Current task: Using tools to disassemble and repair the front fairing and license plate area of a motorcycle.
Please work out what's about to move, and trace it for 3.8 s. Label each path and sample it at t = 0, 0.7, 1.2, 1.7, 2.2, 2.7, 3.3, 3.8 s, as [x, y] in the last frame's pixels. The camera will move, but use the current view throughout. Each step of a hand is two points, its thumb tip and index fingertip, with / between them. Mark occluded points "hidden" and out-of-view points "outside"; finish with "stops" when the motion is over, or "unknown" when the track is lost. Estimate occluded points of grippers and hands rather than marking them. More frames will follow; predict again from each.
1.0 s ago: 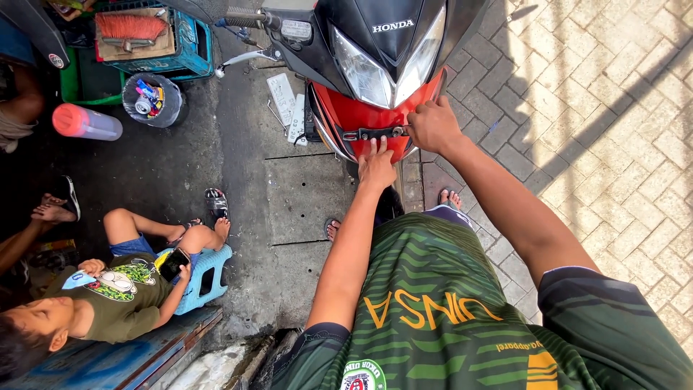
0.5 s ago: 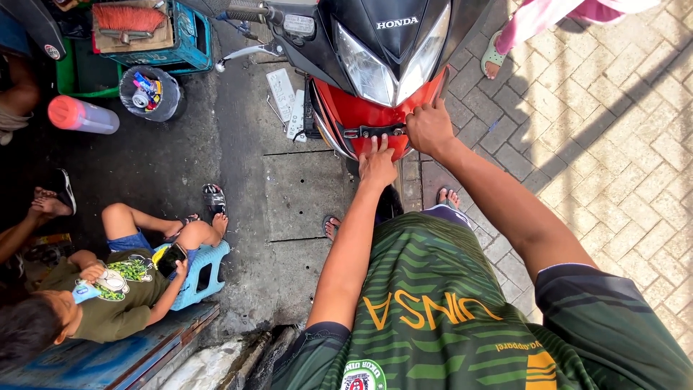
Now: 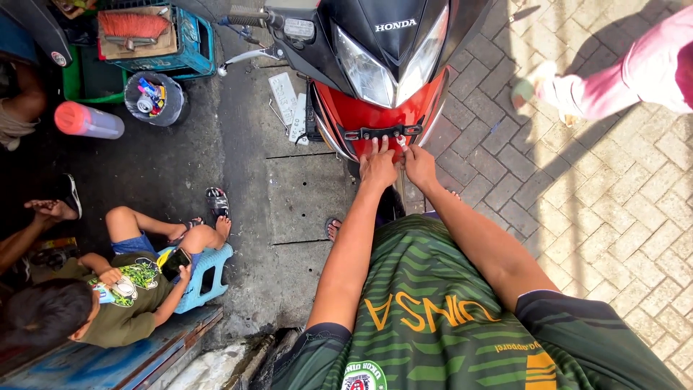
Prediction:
small silver wrench: [403, 143] [417, 128] [411, 133] [405, 137] [399, 141] hidden hidden [404, 141]
right hand: [404, 147]/[402, 153] [427, 127]/[416, 113] [420, 134]/[410, 129] [412, 134]/[402, 133] [403, 146]/[403, 134] [412, 138]/[404, 136] [411, 139]/[398, 135] [408, 146]/[404, 133]

